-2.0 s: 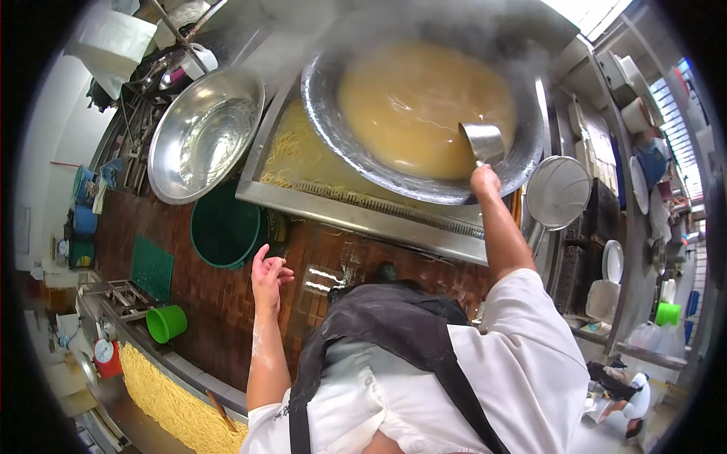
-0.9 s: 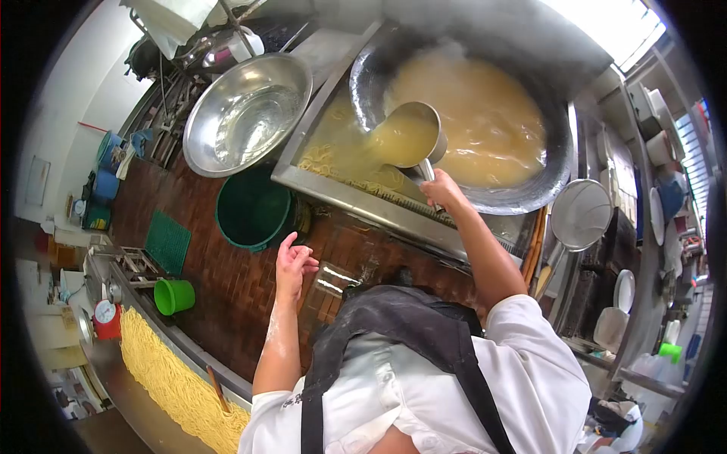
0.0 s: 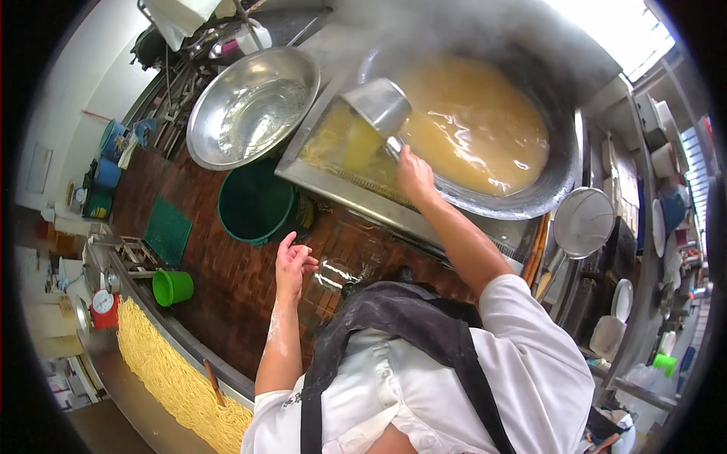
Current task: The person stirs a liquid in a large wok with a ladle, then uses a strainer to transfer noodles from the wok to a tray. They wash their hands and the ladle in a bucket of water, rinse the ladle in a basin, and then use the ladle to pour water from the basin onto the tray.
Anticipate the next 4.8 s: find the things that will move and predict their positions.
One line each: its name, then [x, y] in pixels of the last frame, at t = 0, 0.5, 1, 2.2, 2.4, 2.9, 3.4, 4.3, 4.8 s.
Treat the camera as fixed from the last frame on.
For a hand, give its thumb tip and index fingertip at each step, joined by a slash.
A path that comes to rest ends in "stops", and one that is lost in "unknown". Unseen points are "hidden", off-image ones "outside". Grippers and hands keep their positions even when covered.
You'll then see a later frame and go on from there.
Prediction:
steel ladle with handle: [379, 108] [522, 145] [480, 159] [404, 119] [398, 115] [416, 105] [524, 160] [423, 133] [406, 119]
right hand: [405, 165]/[406, 155] [517, 180]/[523, 178] [475, 193]/[477, 198] [410, 174]/[421, 167] [409, 171]/[418, 161] [439, 168]/[444, 157] [518, 187]/[522, 187] [436, 181]/[438, 181] [412, 173]/[421, 168]

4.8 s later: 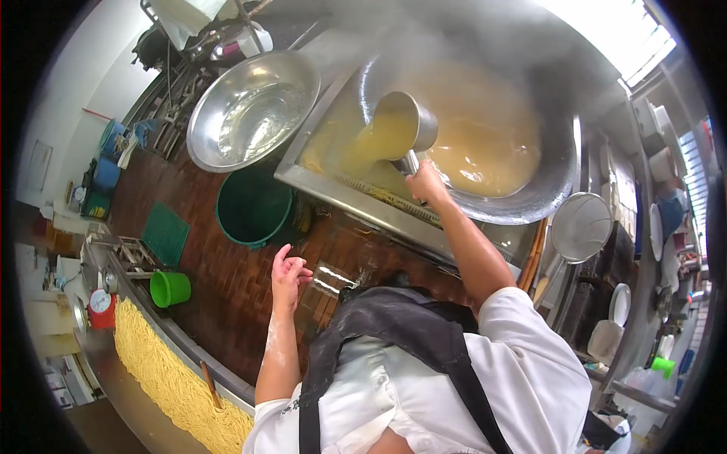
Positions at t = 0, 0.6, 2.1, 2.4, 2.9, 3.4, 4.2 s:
steel ladle with handle: [406, 124] [378, 106] [425, 139] [411, 128] [395, 114] [363, 105] [199, 188]
left hand: [299, 260]/[290, 247] [301, 258]/[292, 245] [341, 234]/[329, 220] [351, 230]/[340, 216] [340, 235]/[330, 221] [279, 256]/[276, 241] [214, 212]/[227, 208]
right hand: [411, 178]/[420, 173] [404, 166]/[408, 155] [441, 186]/[443, 185] [421, 179]/[428, 174] [406, 169]/[417, 160] [379, 163]/[390, 151] [216, 223]/[225, 222]

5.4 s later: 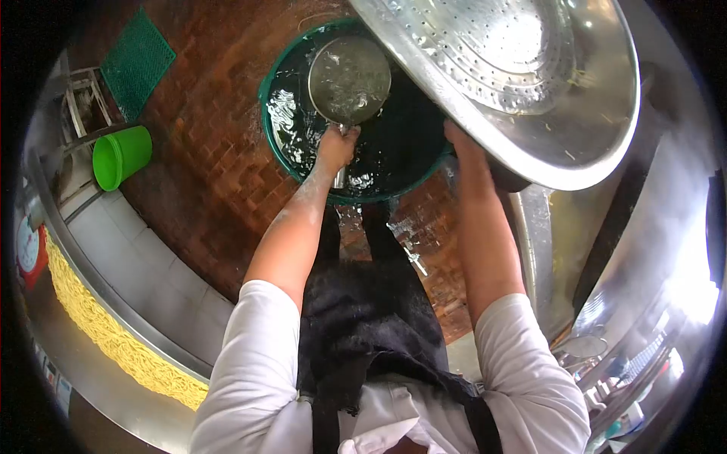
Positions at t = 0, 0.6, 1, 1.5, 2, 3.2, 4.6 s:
steel ladle with handle: [349, 82] [337, 88] [341, 89] [338, 97] [332, 99] [342, 107] [208, 88]
left hand: [357, 128]/[344, 128] [354, 126]/[343, 131] [347, 144]/[346, 140] [335, 124]/[332, 124] [335, 127]/[332, 123] [343, 120]/[343, 118] [270, 201]/[256, 193]
right hand: [451, 103]/[454, 95] [426, 128]/[426, 119] [382, 114]/[381, 114] [307, 128]/[299, 133] [294, 151]/[286, 153] [283, 153]/[277, 157] [344, 148]/[315, 136]

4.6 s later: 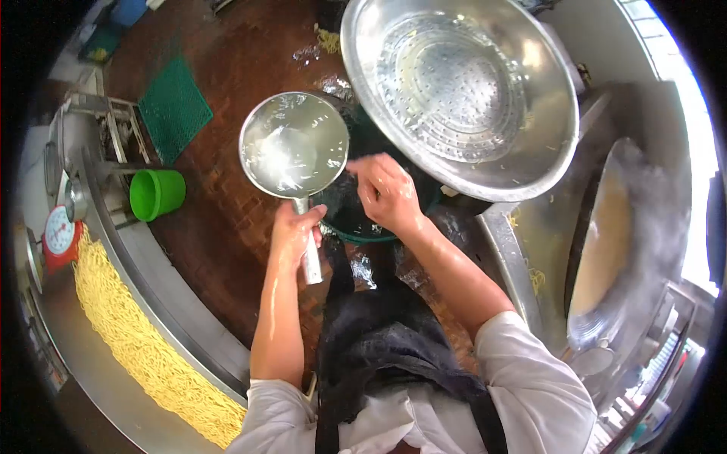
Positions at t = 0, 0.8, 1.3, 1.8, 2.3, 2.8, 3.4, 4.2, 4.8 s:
steel ladle with handle: [294, 145] [494, 107] [507, 70] [306, 168] [366, 180] [309, 169] [522, 112] [482, 54] [333, 173]
large perforated steel basin: [458, 91] [474, 87] [475, 85] [464, 90] [461, 94] [473, 92] [473, 89] [467, 92] [481, 87]
left hand: [324, 209]/[315, 207] [484, 187]/[467, 167] [493, 156]/[486, 137] [318, 220]/[303, 209] [364, 216]/[358, 211] [324, 253]/[311, 242] [508, 182]/[484, 161] [485, 153]/[469, 129] [332, 214]/[326, 208]
right hand: [366, 176]/[355, 170] [446, 170]/[449, 166] [502, 182]/[503, 186] [537, 173]/[535, 173] [550, 173]/[554, 169] [534, 190]/[535, 186] [519, 181]/[518, 174] [523, 176]/[526, 178] [496, 188]/[493, 180]

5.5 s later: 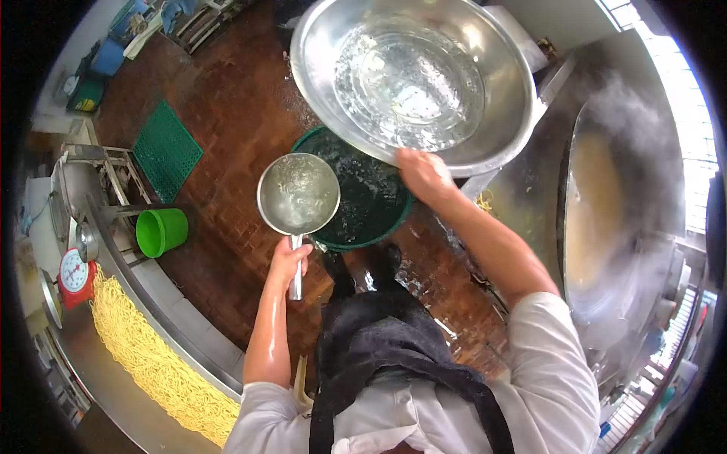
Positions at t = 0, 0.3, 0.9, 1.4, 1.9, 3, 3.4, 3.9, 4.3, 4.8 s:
steel ladle with handle: [299, 195] [255, 177] [310, 90] [315, 83] [299, 177] [252, 121] [265, 69] [251, 116] [307, 171] [344, 194]
left hand: [310, 245]/[305, 239] [273, 248]/[264, 239] [311, 186]/[295, 170] [334, 171]/[319, 155] [308, 217]/[298, 210] [278, 198]/[263, 188] [276, 153]/[259, 136] [290, 179]/[269, 168] [318, 211]/[309, 205] [334, 227]/[331, 223]
right hand: [406, 162]/[403, 159] [474, 170]/[474, 160] [338, 134]/[345, 117] [494, 150]/[497, 150] [447, 167]/[452, 171] [313, 115]/[314, 111] [304, 127]/[319, 111] [505, 147]/[510, 141] [529, 190]/[534, 176] [555, 282]/[559, 270]

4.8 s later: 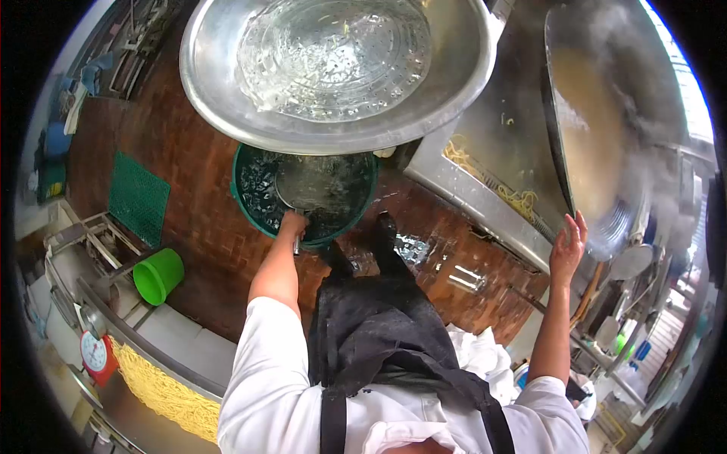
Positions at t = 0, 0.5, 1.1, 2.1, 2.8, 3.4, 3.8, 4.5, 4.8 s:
steel ladle with handle: [304, 184] [222, 226] hidden hidden outside [565, 11] [207, 88] [258, 183] [296, 188]
left hand: [305, 222]/[301, 219] [252, 285]/[242, 274] outside outside outside [555, 59]/[536, 50] [264, 204]/[238, 192] [276, 225]/[265, 217] [302, 228]/[294, 223]
right hand: [566, 231]/[568, 215] [586, 239]/[594, 222] [601, 231]/[609, 219] [597, 229]/[605, 216] [591, 225]/[599, 214] [501, 109]/[511, 90] [473, 52]/[479, 32] [500, 180]/[516, 163] [514, 228]/[531, 214]

